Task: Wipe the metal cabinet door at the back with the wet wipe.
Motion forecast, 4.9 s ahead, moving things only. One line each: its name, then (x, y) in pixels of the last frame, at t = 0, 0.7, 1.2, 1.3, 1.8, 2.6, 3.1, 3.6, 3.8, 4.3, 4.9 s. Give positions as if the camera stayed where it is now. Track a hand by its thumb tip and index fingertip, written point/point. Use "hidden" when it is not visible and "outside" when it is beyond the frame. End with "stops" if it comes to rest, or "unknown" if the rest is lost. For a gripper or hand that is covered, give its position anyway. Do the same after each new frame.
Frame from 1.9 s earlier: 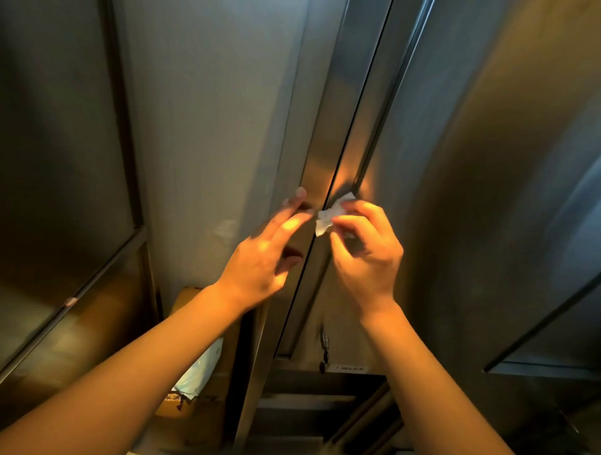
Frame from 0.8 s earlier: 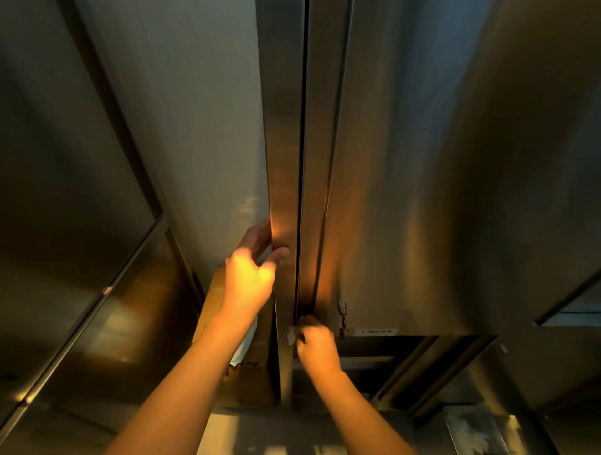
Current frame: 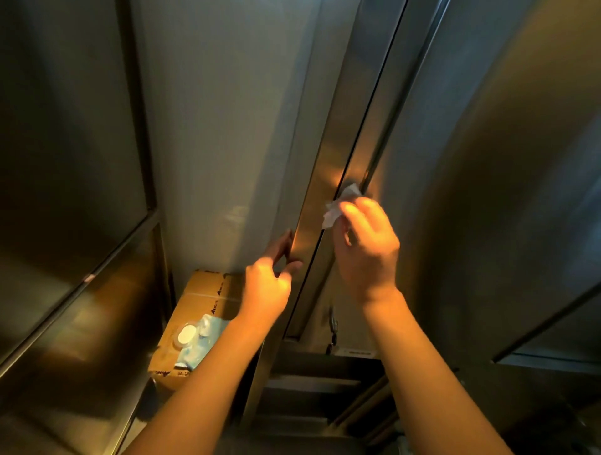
crumpled white wet wipe: (340, 205) (297, 313) (286, 340) (284, 341) (283, 347) (328, 248) (299, 325) (337, 319) (384, 334) (578, 357) outside
left hand: (297, 266)/(289, 231) (298, 265)/(286, 232) (295, 268)/(284, 236) (295, 268)/(285, 235) (297, 266)/(289, 233) (300, 263)/(285, 228) (282, 291)/(281, 260) (335, 327)/(341, 305) (385, 344)/(391, 325) (584, 354)/(590, 348) outside
right hand: (347, 214)/(346, 205) (295, 333)/(293, 323) (286, 364)/(283, 347) (285, 364)/(282, 348) (289, 351)/(284, 347) (333, 252)/(330, 257) (303, 344)/(297, 332) (341, 336)/(337, 327) (391, 342)/(390, 333) (564, 379)/(595, 350) outside

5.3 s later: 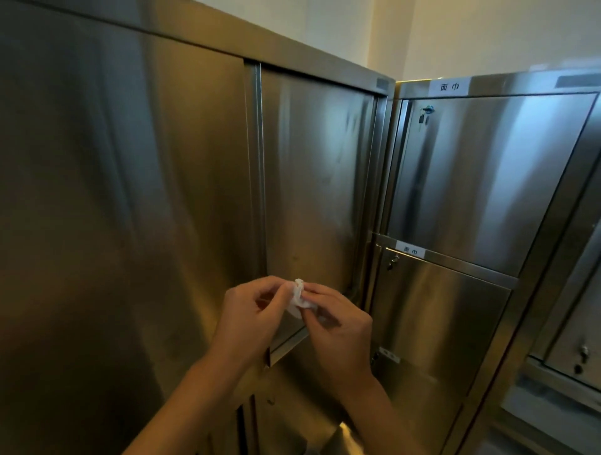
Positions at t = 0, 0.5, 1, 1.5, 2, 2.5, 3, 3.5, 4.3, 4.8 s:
crumpled white wet wipe: (299, 296) (286, 210) (262, 83) (260, 135) (272, 125) (244, 103) (263, 132) (247, 82) (248, 203) (276, 113)
left hand: (294, 286)/(304, 288) (249, 222)/(262, 208) (233, 184)/(239, 158) (233, 177)/(236, 143) stops
right hand: (304, 304)/(305, 287) (296, 217)/(299, 200) (265, 83)/(268, 76) (261, 142)/(267, 150) (276, 130)/(281, 129) (258, 109)/(249, 106) (270, 132)/(269, 127) (257, 95)/(248, 89) (254, 212)/(247, 200) (283, 117)/(292, 100)

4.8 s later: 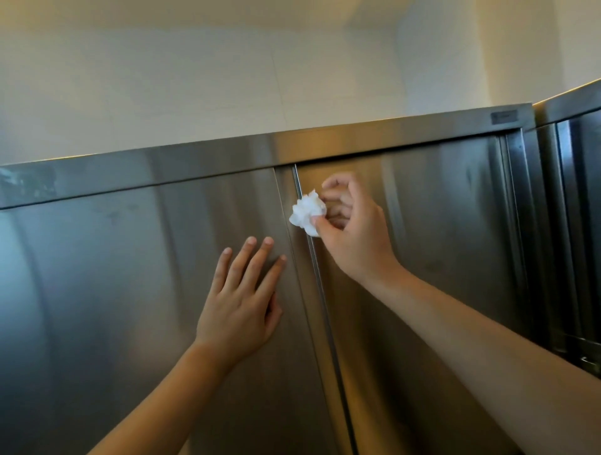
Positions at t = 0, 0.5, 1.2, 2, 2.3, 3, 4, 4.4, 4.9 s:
crumpled white wet wipe: (307, 213) (297, 189) (327, 316) (283, 192) (300, 260) (299, 266) (341, 374) (314, 237) (310, 243)
left hand: (275, 292)/(276, 256) (275, 292)/(277, 256) (274, 290)/(276, 255) (275, 291)/(277, 255) (275, 290)/(276, 255) (286, 343)/(288, 301) (285, 346)/(288, 305) stops
right hand: (318, 215)/(323, 193) (301, 202)/(302, 189) (322, 341)/(324, 336) (301, 200)/(294, 207) (303, 263)/(302, 266) (314, 269)/(308, 264) (346, 385)/(344, 378) (317, 236)/(320, 233) (307, 241)/(310, 253)

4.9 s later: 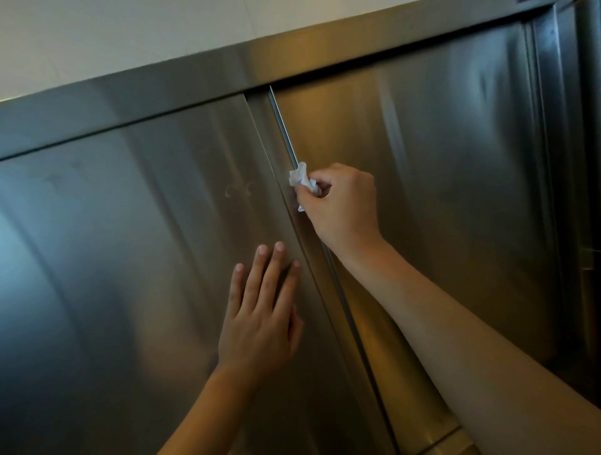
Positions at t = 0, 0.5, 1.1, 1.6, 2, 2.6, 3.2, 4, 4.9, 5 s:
crumpled white wet wipe: (302, 183) (341, 286) (381, 401) (344, 273) (327, 303) (382, 451) (330, 312) outside (362, 335) (355, 331)
left hand: (292, 301)/(289, 259) (291, 298)/(287, 259) (290, 299)/(287, 259) (294, 329)/(291, 286) (301, 352)/(298, 310) stops
right hand: (298, 181)/(304, 195) (336, 289)/(338, 285) (377, 406)/(374, 396) (358, 284)/(352, 263) (333, 311)/(328, 298) outside/(376, 446) (341, 323)/(337, 305) outside (365, 344)/(372, 322) (353, 339)/(360, 317)

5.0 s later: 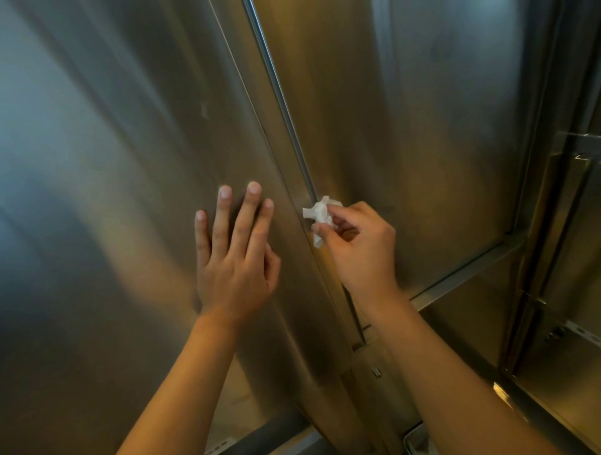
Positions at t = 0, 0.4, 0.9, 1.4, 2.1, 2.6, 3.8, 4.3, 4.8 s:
crumpled white wet wipe: (321, 216) (332, 252) (356, 322) (347, 294) (260, 43) (322, 224) (242, 79) (314, 258) (340, 320)
right hand: (319, 224)/(327, 202) (333, 254)/(333, 244) (357, 325)/(352, 324) (347, 293)/(342, 300) (257, 38)/(269, 66) (322, 224)/(319, 221) (244, 85)/(250, 89) (317, 267)/(313, 250) (340, 327)/(336, 315)

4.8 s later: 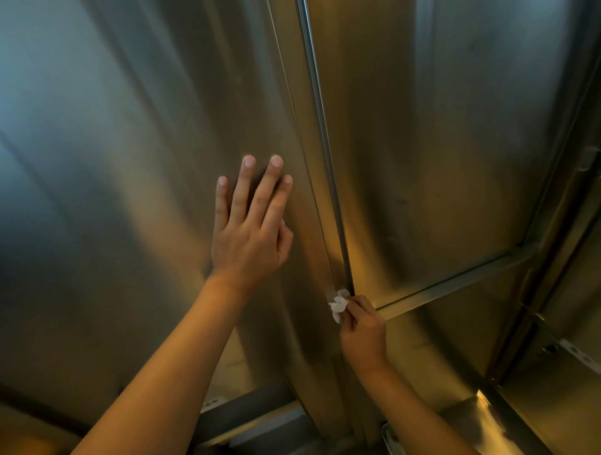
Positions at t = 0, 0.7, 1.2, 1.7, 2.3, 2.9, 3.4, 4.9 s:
crumpled white wet wipe: (339, 304) (345, 320) (331, 311) (276, 369) (284, 427) (303, 397) (305, 390) (277, 378)
left hand: (277, 212)/(278, 171) (282, 238)/(286, 199) (290, 323)/(296, 296) (217, 391)/(227, 366) outside/(223, 442) (277, 412)/(278, 396) (296, 399)/(301, 394) (302, 408)/(304, 401)
right hand: (339, 311)/(336, 299) (342, 324)/(339, 314) (330, 317)/(327, 314) (274, 377)/(270, 374) (282, 436)/(283, 426) (303, 406)/(303, 399) (308, 393)/(308, 390) (276, 379)/(278, 374)

